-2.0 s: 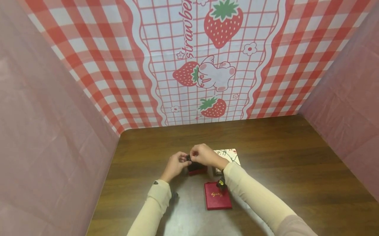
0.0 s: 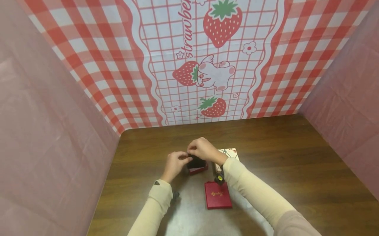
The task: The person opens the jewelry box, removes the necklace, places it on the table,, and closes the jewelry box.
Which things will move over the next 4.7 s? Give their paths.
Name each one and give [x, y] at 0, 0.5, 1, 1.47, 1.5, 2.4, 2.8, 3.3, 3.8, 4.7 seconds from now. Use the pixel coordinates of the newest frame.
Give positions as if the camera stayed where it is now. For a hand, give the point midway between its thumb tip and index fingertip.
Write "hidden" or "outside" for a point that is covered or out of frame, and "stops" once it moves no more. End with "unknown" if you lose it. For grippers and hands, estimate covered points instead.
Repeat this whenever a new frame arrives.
silver pendant necklace: hidden hidden [202, 148] [201, 146] [201, 146] [204, 142] [206, 139] [208, 136] [219, 126] [212, 132]
left hand: [195, 156] [195, 156] [192, 155] [191, 155] [191, 155] [190, 158] [189, 160] [187, 162] [186, 161] [184, 157]
right hand: [192, 151] [193, 145] [199, 141] [203, 138] [204, 137] [206, 132] [209, 126] [214, 120] [219, 112] [213, 116]

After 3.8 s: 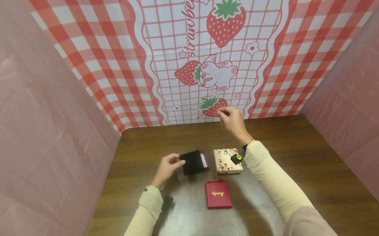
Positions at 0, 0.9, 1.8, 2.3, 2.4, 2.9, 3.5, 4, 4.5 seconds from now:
silver pendant necklace: [221, 126] [212, 132] [204, 131] [204, 142] [203, 142] [205, 143] [206, 145] [206, 149] [208, 150]
right hand: [220, 112] [215, 116] [210, 123] [211, 144] [211, 146] [212, 153] [212, 159] [212, 162] [214, 166]

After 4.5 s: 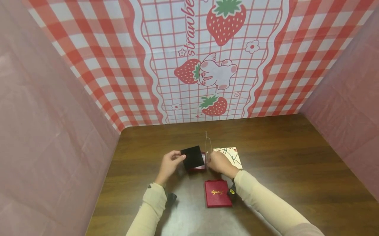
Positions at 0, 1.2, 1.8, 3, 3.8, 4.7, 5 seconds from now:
right hand: [214, 165] [211, 152] [207, 148] [203, 154] [203, 155] [204, 158] [204, 159]

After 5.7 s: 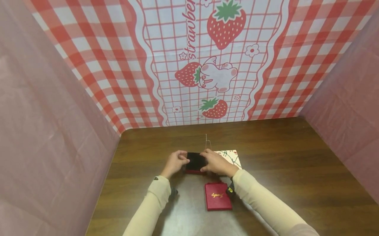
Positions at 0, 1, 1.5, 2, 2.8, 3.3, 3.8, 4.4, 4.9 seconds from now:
right hand: [204, 161] [203, 161] [201, 161] [200, 163] [200, 163] [201, 160] [203, 155] [211, 156] [218, 165]

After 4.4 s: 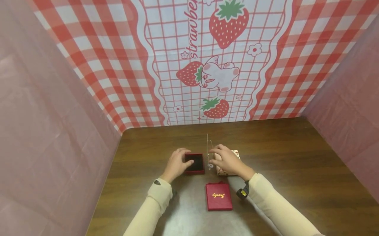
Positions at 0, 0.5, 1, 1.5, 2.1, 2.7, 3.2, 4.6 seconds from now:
red jewelry box lid with gold lettering: [219, 197] [219, 197] [219, 197] [218, 196] [218, 197] [217, 197] [218, 193] [215, 176]
left hand: [196, 156] [194, 159] [193, 162] stops
right hand: [213, 156] [220, 165] [223, 184] [223, 192] [223, 195] [221, 196] [222, 192] [219, 176]

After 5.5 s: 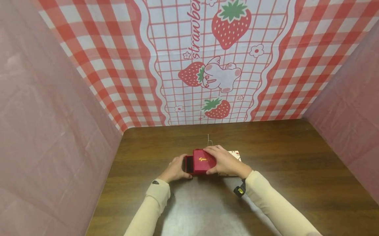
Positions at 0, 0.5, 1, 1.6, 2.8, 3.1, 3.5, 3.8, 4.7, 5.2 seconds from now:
red jewelry box lid with gold lettering: [204, 161] [199, 160] [195, 161] [195, 162] [194, 164] [194, 165] [194, 165] [194, 164] [190, 162] [189, 162]
right hand: [208, 160] [203, 160] [200, 161] [199, 162] [198, 165] [199, 165] [199, 165] [198, 164] [210, 151] [227, 151]

